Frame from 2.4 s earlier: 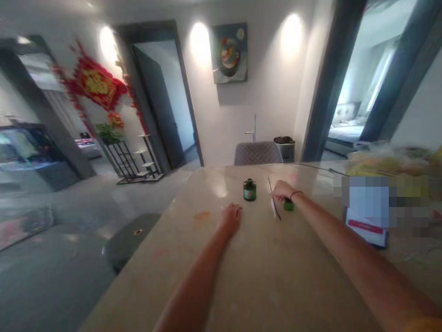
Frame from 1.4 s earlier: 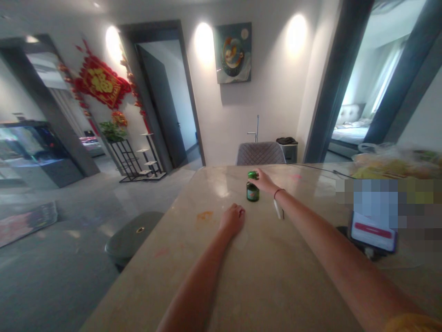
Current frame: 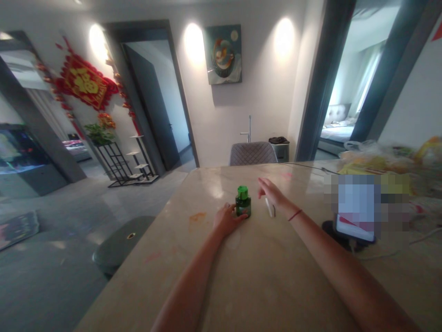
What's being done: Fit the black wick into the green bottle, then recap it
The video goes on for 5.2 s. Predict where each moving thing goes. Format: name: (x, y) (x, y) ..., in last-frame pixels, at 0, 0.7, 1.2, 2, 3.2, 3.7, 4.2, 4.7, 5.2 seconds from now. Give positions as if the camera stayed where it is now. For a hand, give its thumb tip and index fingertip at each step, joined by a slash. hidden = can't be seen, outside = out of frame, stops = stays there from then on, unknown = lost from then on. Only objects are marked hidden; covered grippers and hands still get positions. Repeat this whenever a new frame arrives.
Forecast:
green glass bottle: (243, 207) (244, 206) (245, 205) (249, 199) (249, 199) (249, 199) (250, 205) (248, 212) (247, 206)
green bottle cap: (242, 192) (243, 191) (245, 190) (249, 185) (249, 185) (249, 185) (251, 188) (249, 194) (251, 192)
long thin black wick: (274, 207) (274, 207) (274, 207) (267, 197) (271, 205) stops
left hand: (247, 215)/(238, 208) (247, 214)/(238, 210) (247, 217)/(240, 207) (245, 215)/(239, 206) (233, 198)/(237, 224) (243, 204)/(235, 197) (248, 208)/(235, 195) (259, 212)/(248, 198) (259, 209)/(248, 198)
right hand: (258, 179)/(255, 181) (252, 189)/(252, 182) (244, 206)/(245, 193) (268, 207)/(269, 206) (265, 199)/(275, 219) (249, 178)/(250, 178) (247, 194)/(246, 186) (243, 199)/(249, 195) (246, 189)/(254, 189)

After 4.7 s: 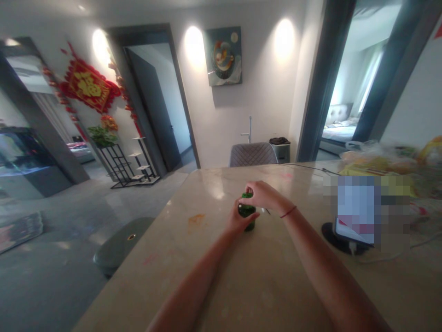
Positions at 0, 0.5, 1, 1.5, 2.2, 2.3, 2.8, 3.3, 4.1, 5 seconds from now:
right hand: (241, 201)/(247, 196) (244, 191)/(252, 190) (248, 190)/(253, 191) (248, 187)/(256, 193) (250, 197)/(255, 190) (249, 191)/(256, 193) (249, 194)/(254, 192) (251, 198)/(252, 192) (252, 195)/(247, 185) (252, 191)/(249, 183)

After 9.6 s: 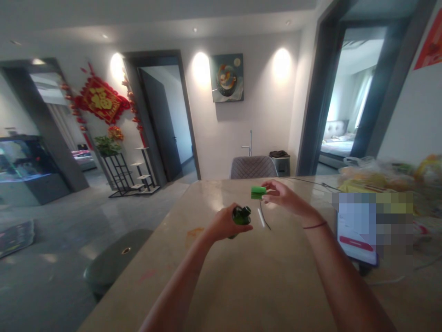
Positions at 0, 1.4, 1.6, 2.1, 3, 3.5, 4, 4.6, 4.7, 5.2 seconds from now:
green glass bottle: (240, 220) (232, 213) (232, 211) (232, 203) (241, 221) (242, 224) stops
green bottle cap: (258, 193) (288, 222) stops
short white wick stick: (261, 218) (261, 218) (261, 218) (261, 218) (261, 218) (261, 218) (259, 218) (246, 206) (243, 205) hidden
left hand: (252, 228)/(243, 212) (243, 218)/(234, 206) (242, 213)/(233, 203) (235, 201)/(230, 195) (243, 221)/(239, 212) (241, 229)/(238, 218) (244, 237)/(236, 229) stops
right hand: (263, 198)/(261, 188) (260, 211)/(259, 196) (244, 222)/(242, 207) (231, 222)/(229, 212) (244, 236)/(239, 224) (252, 234)/(247, 225) (262, 225)/(262, 222) (248, 191)/(248, 191) (246, 192)/(246, 191) (241, 210)/(240, 210)

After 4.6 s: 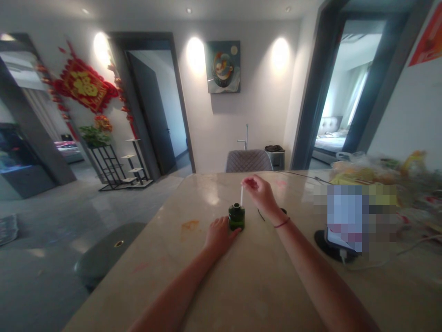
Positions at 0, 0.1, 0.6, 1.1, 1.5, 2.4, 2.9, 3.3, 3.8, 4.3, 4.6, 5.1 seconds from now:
long thin black wick: (261, 215) (261, 215) (261, 215) (261, 215) (258, 206) (253, 220) (255, 215) (264, 214) (257, 203) (255, 180) (257, 179) (247, 189)
right hand: (243, 184)/(243, 184) (241, 185)/(241, 184) (235, 203)/(234, 203) (249, 198)/(248, 197) (260, 213)/(258, 210) (257, 212)/(255, 214) (257, 210)/(256, 212) (261, 210)/(259, 212) (258, 204)/(255, 203) (251, 180)/(253, 180) (256, 177)/(258, 177) (245, 189)/(248, 188)

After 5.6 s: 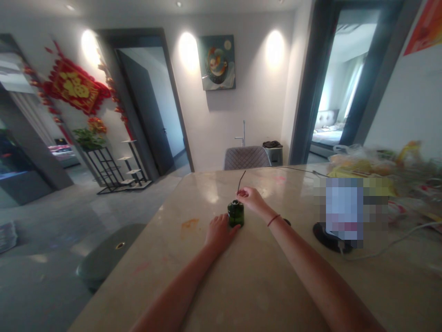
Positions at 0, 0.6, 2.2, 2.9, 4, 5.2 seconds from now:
green glass bottle: (236, 214) (236, 214) (237, 215) (242, 214) hidden (240, 203)
long thin black wick: (239, 189) (238, 189) (238, 189) (236, 187) hidden (232, 181)
left hand: (238, 225)/(231, 219) (237, 226)/(230, 220) (234, 230)/(234, 220) (232, 225)/(236, 221) (232, 226)/(235, 227) (233, 226)/(235, 227)
right hand: (237, 198)/(236, 196) (233, 216)/(231, 199) (233, 221)/(237, 205) (245, 223)/(239, 209) unknown

